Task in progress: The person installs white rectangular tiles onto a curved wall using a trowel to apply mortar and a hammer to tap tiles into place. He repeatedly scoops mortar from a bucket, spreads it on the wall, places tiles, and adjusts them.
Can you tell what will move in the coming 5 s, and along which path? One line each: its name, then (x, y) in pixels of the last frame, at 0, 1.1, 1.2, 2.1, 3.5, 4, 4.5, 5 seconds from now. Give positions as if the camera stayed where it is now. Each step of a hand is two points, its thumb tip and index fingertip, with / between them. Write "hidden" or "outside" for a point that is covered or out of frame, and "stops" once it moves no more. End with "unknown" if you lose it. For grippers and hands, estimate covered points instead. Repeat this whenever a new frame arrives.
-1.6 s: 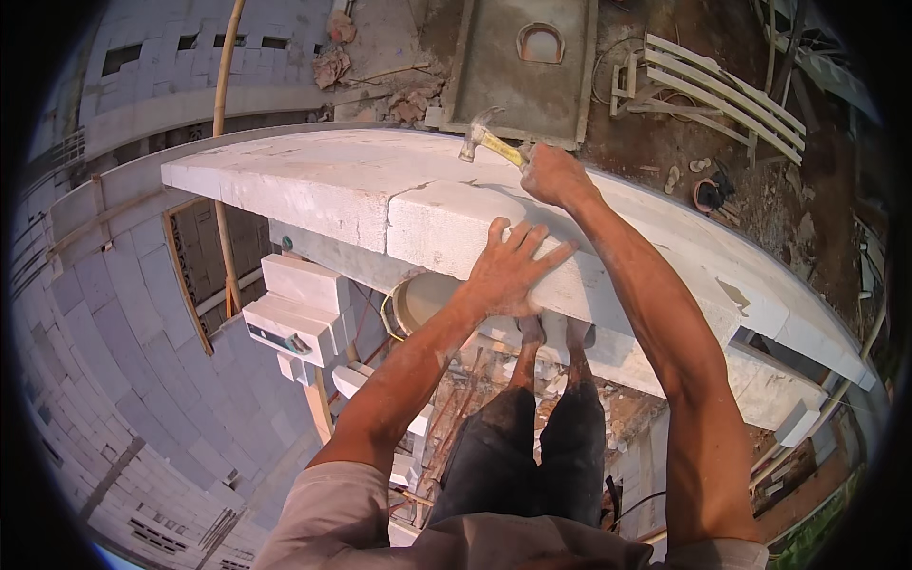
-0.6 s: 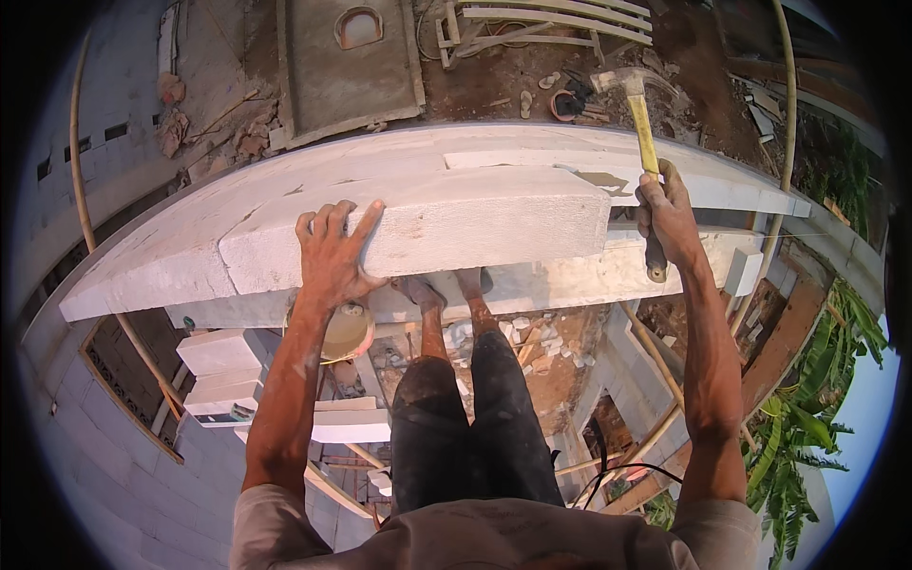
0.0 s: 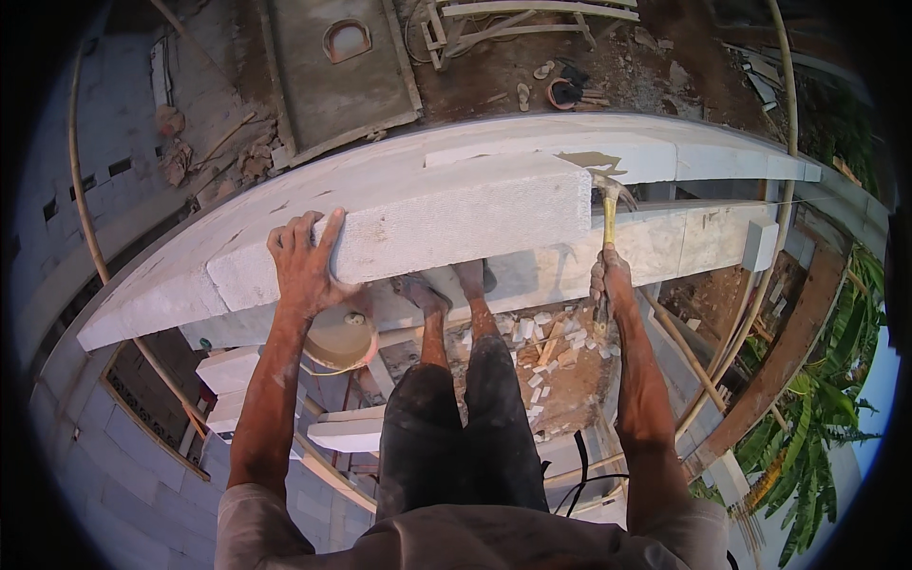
claw hammer with yellow handle: (608, 228) (567, 327) (569, 333) (549, 183) (608, 180) (586, 180) (343, 207) (634, 267)
left hand: (358, 281)/(341, 211) (399, 237)/(414, 204) (400, 231)/(399, 192) (405, 197)/(407, 201) (386, 216)/(394, 189) (409, 197)/(421, 213) (401, 197)/(411, 202) (387, 207)/(399, 196)
right hand: (617, 247)/(608, 263) (561, 336)/(553, 348) (560, 342)/(554, 357) (590, 232)/(597, 215) (627, 216)/(652, 220) (611, 204)/(634, 209) (364, 216)/(397, 184) (668, 279)/(675, 260)

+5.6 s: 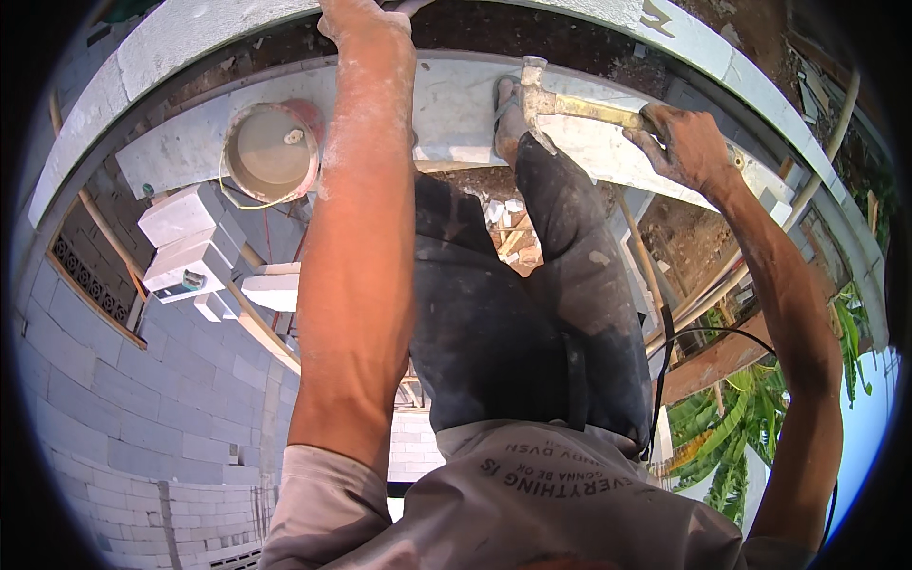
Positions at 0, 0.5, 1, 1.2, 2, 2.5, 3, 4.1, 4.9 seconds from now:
claw hammer with yellow handle: (598, 113) (590, 92) (600, 104) (700, 6) outside (589, 143) (667, 95) outside outside
left hand: outside outside outside outside outside/(325, 13) outside outside (306, 154)/(302, 156) (371, 222)/(378, 225)
right hand: (632, 135)/(653, 125) (615, 101)/(629, 90) (640, 130)/(650, 132) (682, 74)/(656, 89) (505, 17)/(526, 53) (599, 163)/(590, 189) (664, 86)/(661, 92) outside (154, 21)/(165, 4)

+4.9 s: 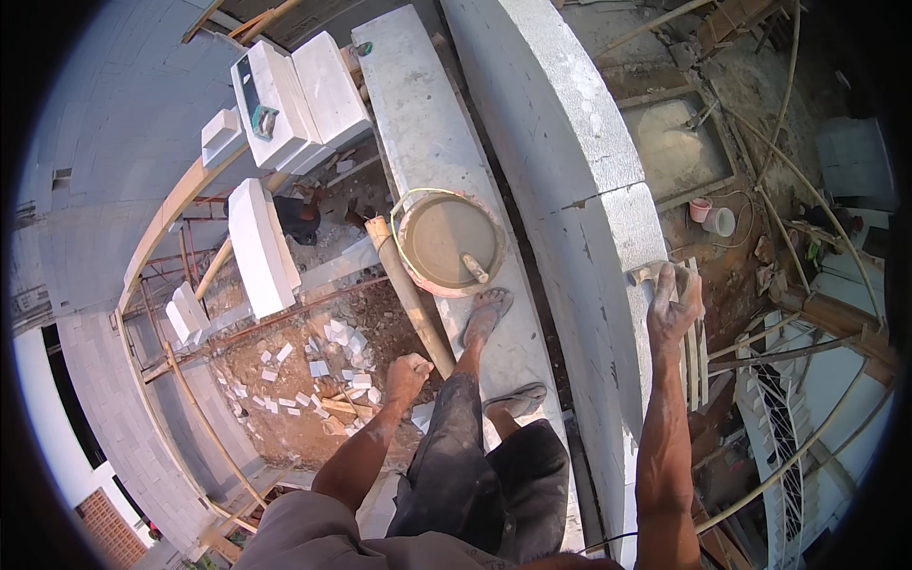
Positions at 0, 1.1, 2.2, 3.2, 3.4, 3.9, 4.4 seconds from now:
claw hammer with yellow handle: (661, 282) (664, 322) stops
pink mortar bucket with yellow handle: (450, 244) (450, 244) (450, 244) (451, 238) (460, 250) (523, 337) (574, 453)
metal mortar trowel: (473, 266) (473, 266) (456, 245) (471, 258) (474, 271) (525, 366) (569, 473)
left hand: (431, 366)/(426, 369) (415, 385)/(412, 386) (395, 293)/(391, 297) (471, 252)/(459, 255) (451, 263)/(447, 266) (489, 349)/(483, 348) (554, 468)/(552, 463)
right hand: (667, 265)/(671, 269) (556, 394)/(565, 393) (449, 275)/(462, 268) (466, 284)/(485, 279) (463, 303)/(482, 299) (494, 393)/(508, 386) (542, 492)/(552, 486)

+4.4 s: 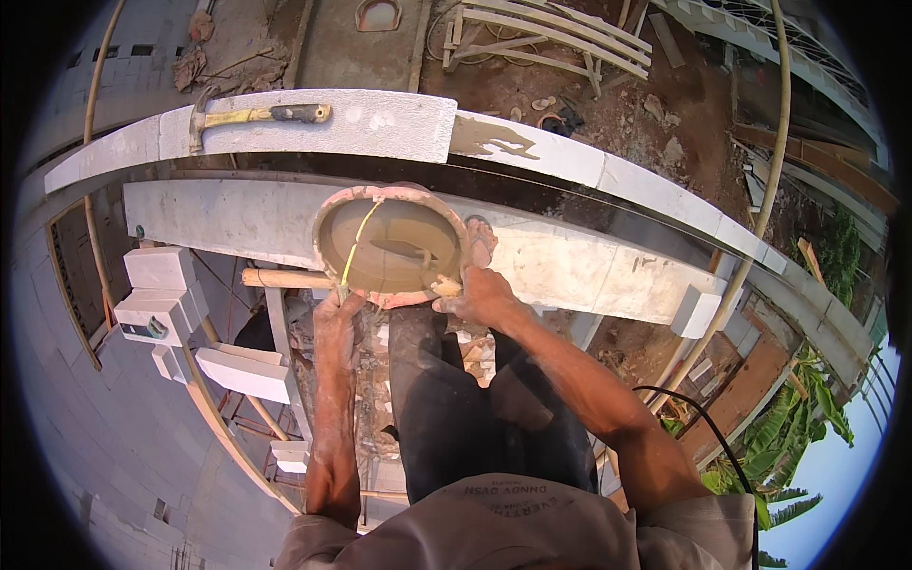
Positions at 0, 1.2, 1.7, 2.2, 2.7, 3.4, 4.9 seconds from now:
pink mortar bucket with yellow handle: (392, 247) (475, 254) (468, 250) (476, 267) stops
metal mortar trowel: (419, 265) (507, 252) (498, 239) (496, 248) (502, 257) (567, 148) (492, 253)
left hand: (360, 289)/(366, 284) (490, 272)/(488, 269) (464, 269)/(470, 271) (486, 283)/(488, 283) (425, 303)/(414, 302) (596, 361)/(582, 353) (596, 352)/(585, 345)
right hand: (440, 305)/(466, 284) (537, 282)/(534, 258) (528, 249)/(528, 236) (531, 263)/(528, 247) (537, 262)/(554, 258) (607, 192)/(609, 171) (530, 269)/(528, 255)

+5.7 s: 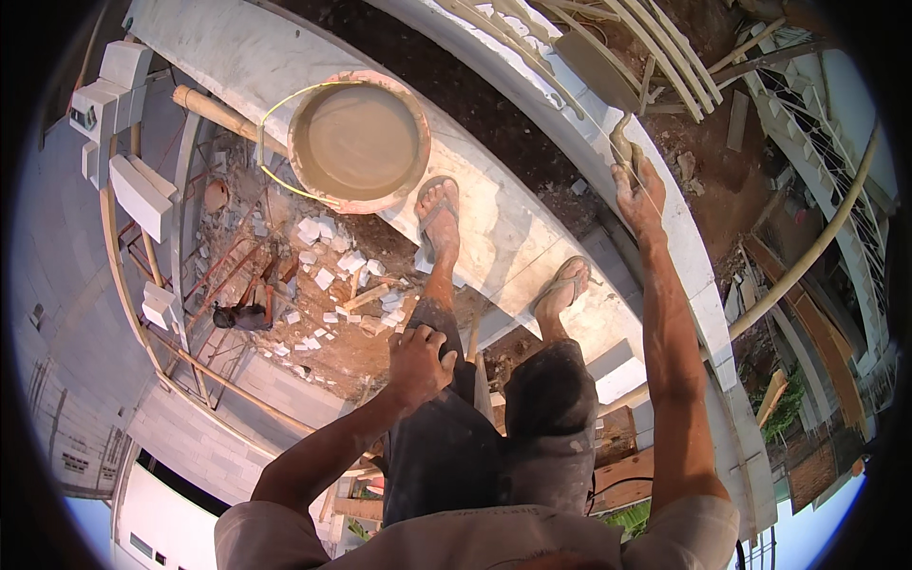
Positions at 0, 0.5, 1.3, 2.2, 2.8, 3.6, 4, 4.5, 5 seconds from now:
metal mortar trowel: (604, 83) (602, 90) (386, 159) (636, 170) (376, 136) (598, 138) (679, 231) (671, 202) (376, 145)
right hand: (616, 173)/(628, 147) (610, 171)/(628, 150) (432, 185)/(427, 191) (636, 245)/(651, 227) (418, 179)/(414, 161) (622, 222)/(623, 200) (669, 284)/(685, 272) (652, 263)/(673, 248) (401, 187)/(404, 174)

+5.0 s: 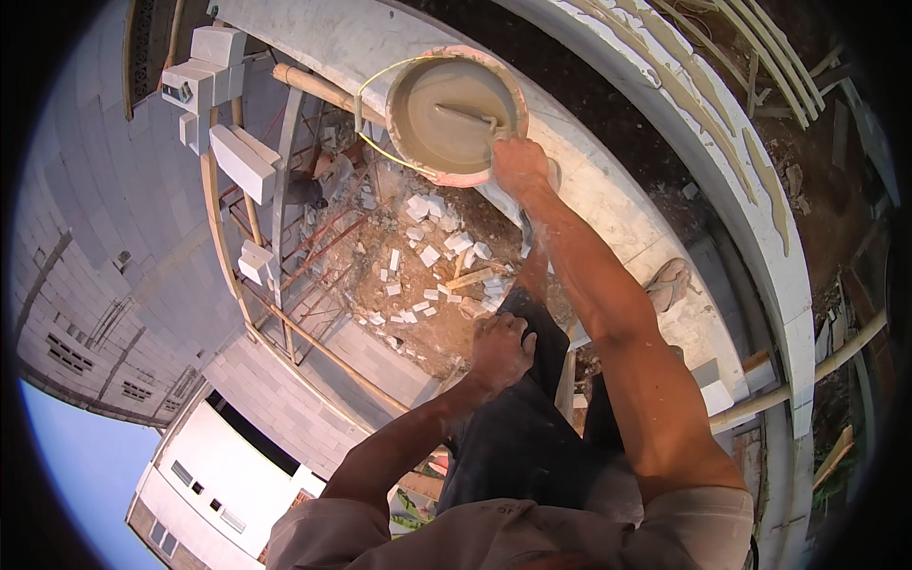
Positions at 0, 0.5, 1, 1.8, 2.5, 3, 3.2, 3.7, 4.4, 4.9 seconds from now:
metal mortar trowel: (475, 120) (546, 137) (777, 275) (610, 162) (474, 136) (737, 218) (794, 273) (760, 272) (534, 163) (478, 113)
left hand: (533, 338)/(524, 328) (528, 336)/(518, 326) (533, 340)/(522, 328) (538, 339)/(527, 330) (521, 328)/(513, 318) (536, 342)/(525, 331) (543, 347)/(532, 335) (555, 370)/(551, 360) (554, 356)/(543, 347) (546, 347)/(538, 335)
right hand: (499, 163)/(503, 151) (608, 205)/(597, 194) (766, 328)/(784, 313) (643, 249)/(655, 214) (527, 172)/(526, 170) (746, 303)/(756, 280) (781, 332)/(796, 320) (722, 296)/(735, 307) (575, 236)/(587, 215) (514, 154)/(524, 161)

